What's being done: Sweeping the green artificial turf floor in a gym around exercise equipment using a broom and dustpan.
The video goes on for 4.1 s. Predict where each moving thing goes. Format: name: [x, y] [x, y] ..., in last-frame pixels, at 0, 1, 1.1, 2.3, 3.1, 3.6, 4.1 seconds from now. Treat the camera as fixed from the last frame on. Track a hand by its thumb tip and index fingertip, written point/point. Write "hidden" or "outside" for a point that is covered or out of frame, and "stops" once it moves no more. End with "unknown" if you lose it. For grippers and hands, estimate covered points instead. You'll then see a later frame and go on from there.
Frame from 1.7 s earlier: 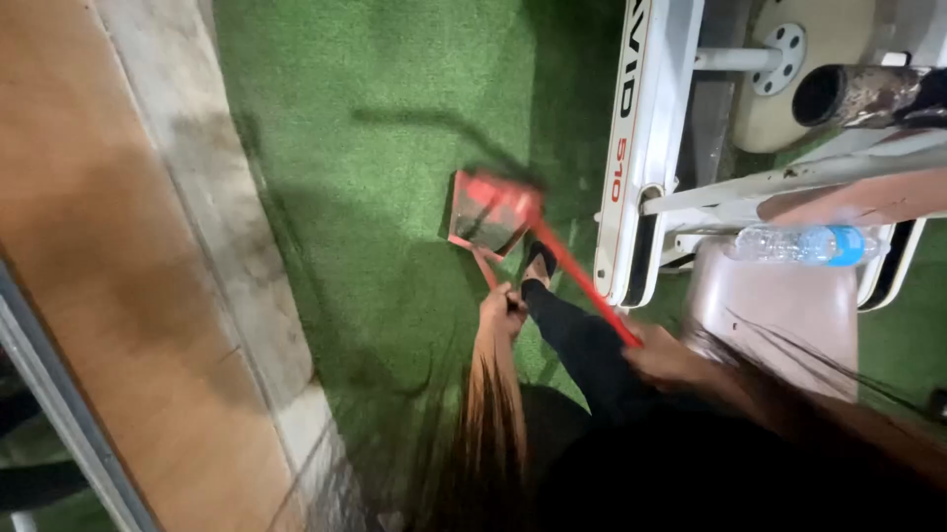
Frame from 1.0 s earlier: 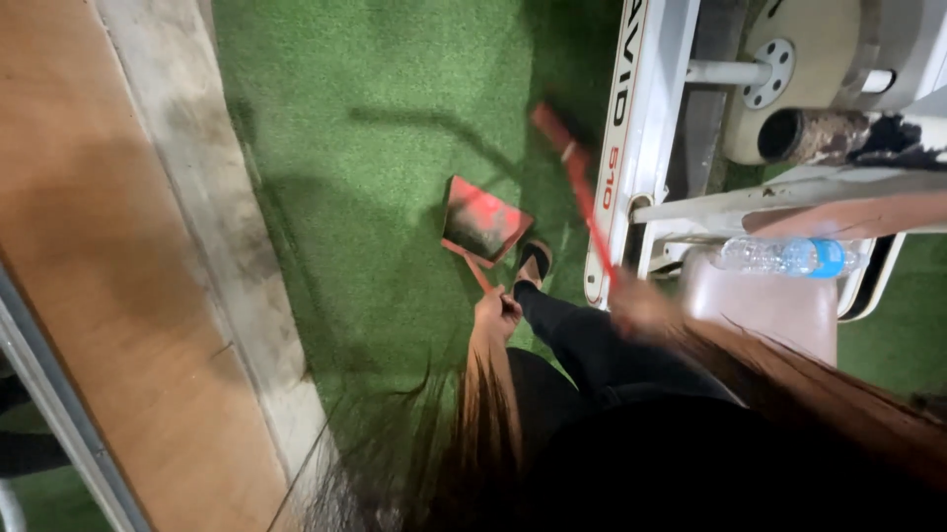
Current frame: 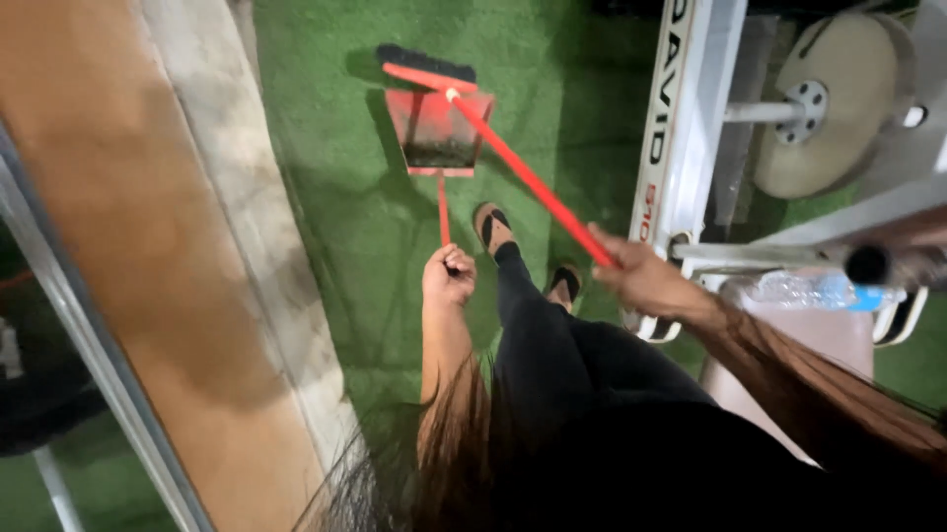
red broom: [511, 160] [468, 190] [476, 160] outside [363, 57] [337, 43] [229, 43]
red long-handled dustpan: [440, 136] [401, 172] [405, 171] [364, 153] [352, 156] [339, 153] [282, 172]
left hand: [451, 247]/[445, 259] [410, 232]/[407, 235] [409, 234]/[406, 237] [377, 246]/[374, 256] [381, 210]/[381, 217] [378, 216]/[381, 220] [340, 238]/[341, 245]
right hand: [592, 277]/[589, 222] [576, 253]/[566, 232] [580, 230]/[571, 202] [456, 27]/outside [452, 34]/[438, 30] [412, 84]/[406, 77] [321, 15]/[299, 11]

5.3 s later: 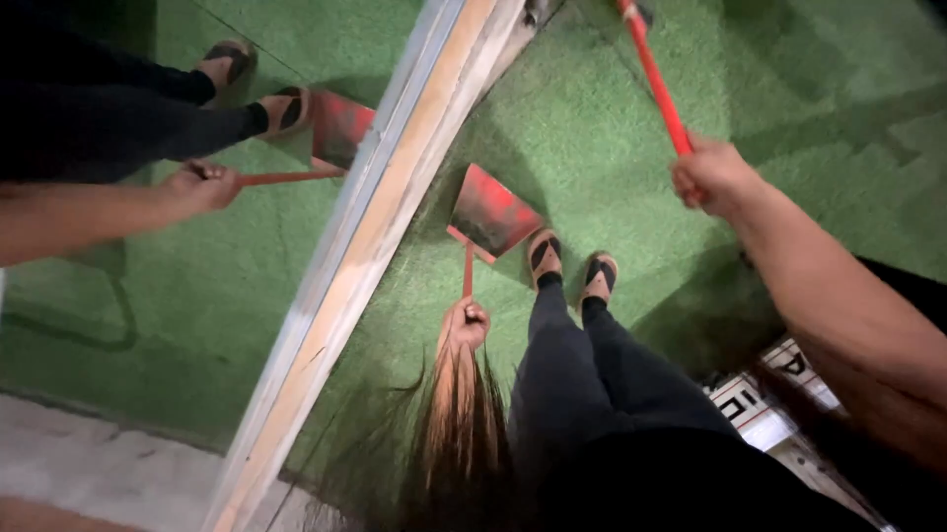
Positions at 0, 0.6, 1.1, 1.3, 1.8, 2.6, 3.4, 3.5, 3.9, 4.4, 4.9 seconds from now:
red broom: [654, 77] [549, 290] [584, 365] [590, 382] [619, 322] [483, 468] [461, 494] [477, 505] [611, 454] [470, 527] [638, 500]
red long-handled dustpan: [490, 216] [484, 228] [485, 283] [485, 306] [438, 366] [413, 376] [423, 385] [426, 392] [438, 388] [441, 394] [448, 397]
left hand: [472, 295]/[467, 303] [479, 279]/[475, 287] [456, 351]/[451, 361] [454, 381]/[451, 393] [424, 429]/[420, 440] [406, 413]/[400, 422] [400, 423]/[393, 431] [395, 432]/[388, 438] [387, 434]/[378, 441] [405, 424]/[397, 432] [401, 428]/[393, 437]
right hand: [676, 170]/[663, 139] [624, 384]/[608, 336] [649, 474]/[640, 422] [644, 479]/[643, 431] [668, 395]/[664, 351] outside/[541, 494] outside/[503, 524] outside [595, 522]/[610, 492] outside outside

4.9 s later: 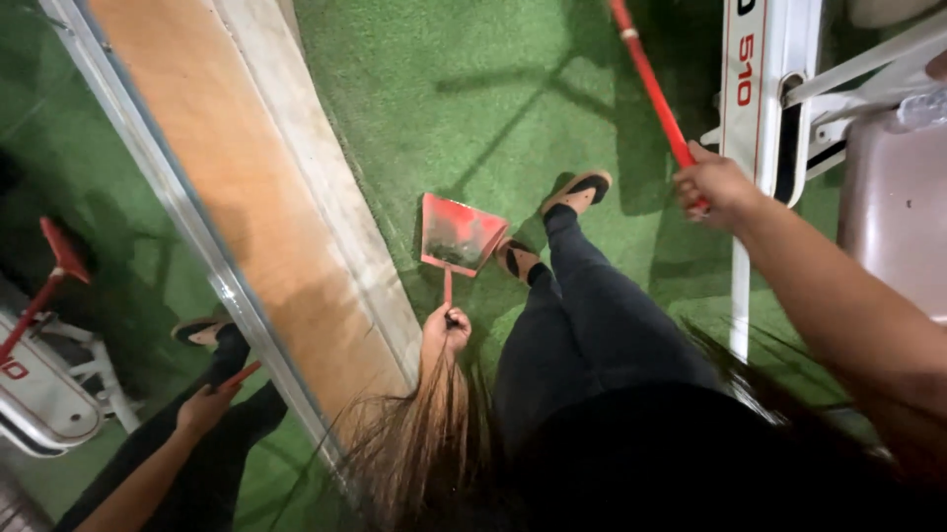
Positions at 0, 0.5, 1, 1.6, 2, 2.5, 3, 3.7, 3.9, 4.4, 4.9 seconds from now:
red broom: [651, 81] [547, 256] [620, 142] [572, 223] [664, 92] outside outside outside outside outside outside
red long-handled dustpan: [459, 236] [458, 236] [462, 232] [483, 179] [535, 75] outside outside outside outside outside outside
left hand: [450, 298]/[449, 309] [452, 291]/[448, 301] [449, 290]/[446, 299] [453, 268]/[444, 277] [490, 179]/[482, 188] [574, 47]/[566, 50] outside outside outside outside outside
right hand: [678, 165]/[672, 166] [616, 308]/[598, 293] [632, 243]/[631, 223] [641, 305]/[620, 258] [730, 202]/[709, 166] [843, 86]/[847, 86] [808, 6]/[794, 6] outside outside [651, 9]/[632, 39] outside

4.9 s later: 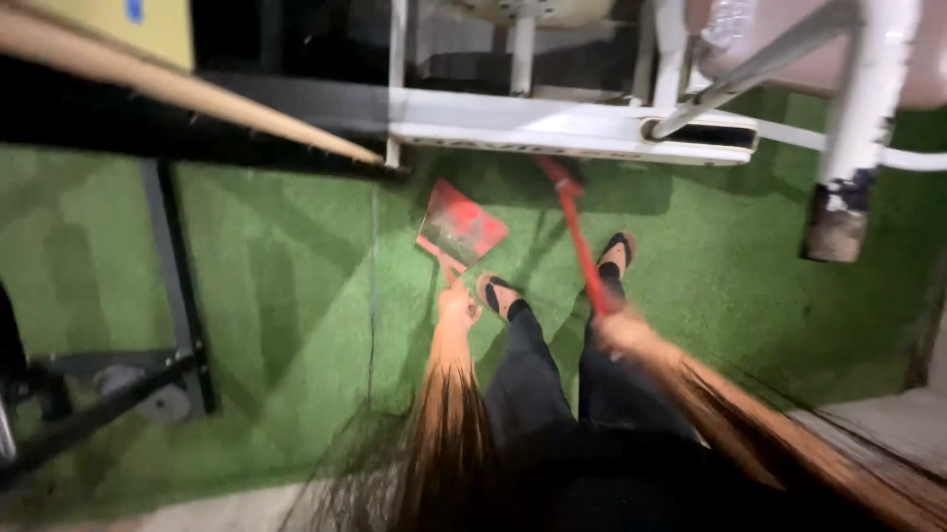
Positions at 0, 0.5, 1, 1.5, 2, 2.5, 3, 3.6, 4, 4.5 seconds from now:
red broom: [580, 244] [644, 252] [571, 279] [516, 217] [515, 270] [515, 286] [714, 240] [564, 307] [703, 242] [596, 314]
red long-handled dustpan: [459, 228] [463, 230] [463, 232] [437, 250] [428, 248] [438, 251] [446, 248] [449, 255] [455, 252] [470, 256]
left hand: [462, 278]/[465, 285] [457, 273]/[466, 289] [459, 290]/[457, 290] [425, 310]/[423, 310] [423, 302]/[421, 304] [432, 308]/[429, 307] [422, 317]/[421, 315] [440, 314]/[437, 313] stops
right hand: [599, 321]/[595, 306] [699, 330]/[688, 300] [633, 357]/[624, 321] [536, 292]/[537, 250] [585, 350]/[568, 308] [578, 356]/[564, 319] [729, 300]/[727, 287] [650, 380]/[628, 350] [716, 290]/[719, 290] [668, 382]/[651, 349]

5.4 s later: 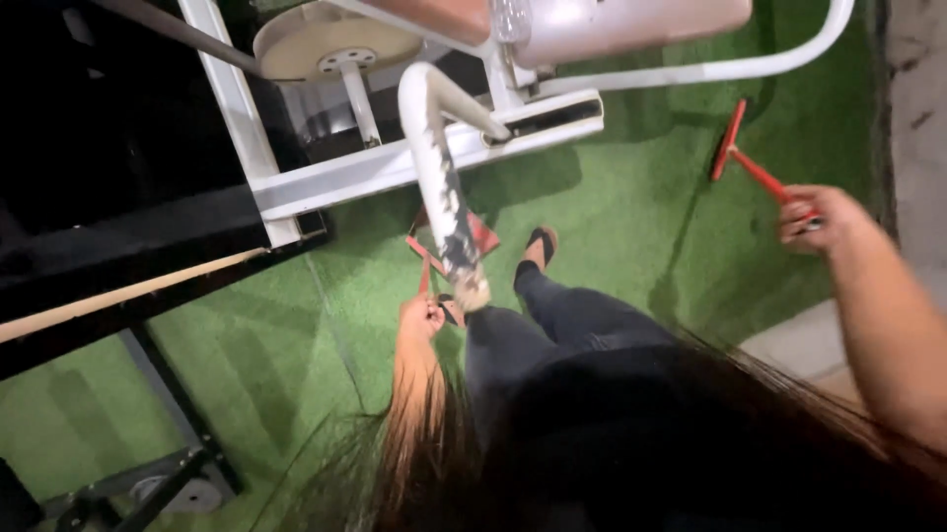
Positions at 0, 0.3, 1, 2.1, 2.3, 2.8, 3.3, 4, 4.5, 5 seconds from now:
red broom: [755, 170] [602, 204] [777, 144] [785, 183] [676, 213] [580, 267] [729, 275] [688, 332] [627, 331] [636, 339]
red long-handled dustpan: [468, 241] [473, 206] [472, 200] [486, 193] [486, 195] [478, 205] [514, 212] [547, 226] [559, 236] [588, 243]
left hand: [430, 291]/[431, 292] [456, 262]/[456, 263] [457, 254]/[459, 254] [479, 245]/[478, 254] [473, 248]/[474, 256] [459, 258]/[456, 260] [469, 260]/[466, 263] [499, 258]/[498, 264] [518, 272]/[513, 278] [541, 260]/[536, 265]
right hand: [781, 188]/[783, 194] [650, 268]/[635, 250] [812, 186]/[814, 185] [779, 232]/[787, 227] [692, 263]/[690, 267] [649, 352]/[631, 324] [705, 321]/[710, 327] [683, 415]/[681, 399] [586, 391]/[594, 382] [619, 440]/[626, 416]

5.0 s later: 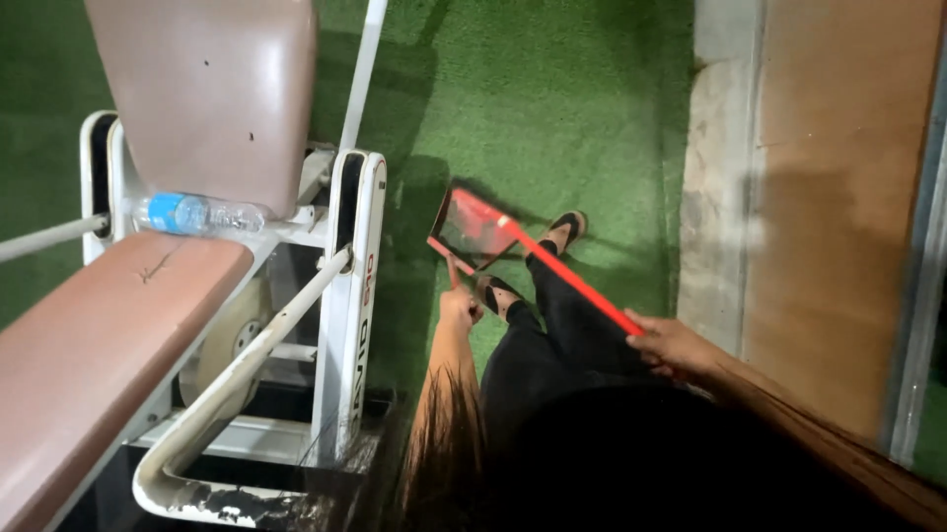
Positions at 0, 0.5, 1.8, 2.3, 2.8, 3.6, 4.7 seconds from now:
red broom: [555, 265] [678, 153] [683, 116] [737, 64] [655, 150] [660, 142] [669, 155]
red long-handled dustpan: [471, 232] [517, 158] [548, 131] [550, 134] [546, 134] [550, 136] [548, 141]
left hand: [465, 283]/[467, 291] [500, 228]/[500, 230] [540, 193]/[540, 197] [545, 183]/[544, 190] [545, 187]/[540, 189] [539, 190]/[536, 193] [533, 187]/[531, 191]
right hand: [632, 345]/[626, 311] [734, 213]/[720, 198] [709, 193]/[716, 162] [794, 143]/[778, 122] [733, 210]/[711, 189] [714, 216]/[703, 185] [751, 201]/[726, 180]

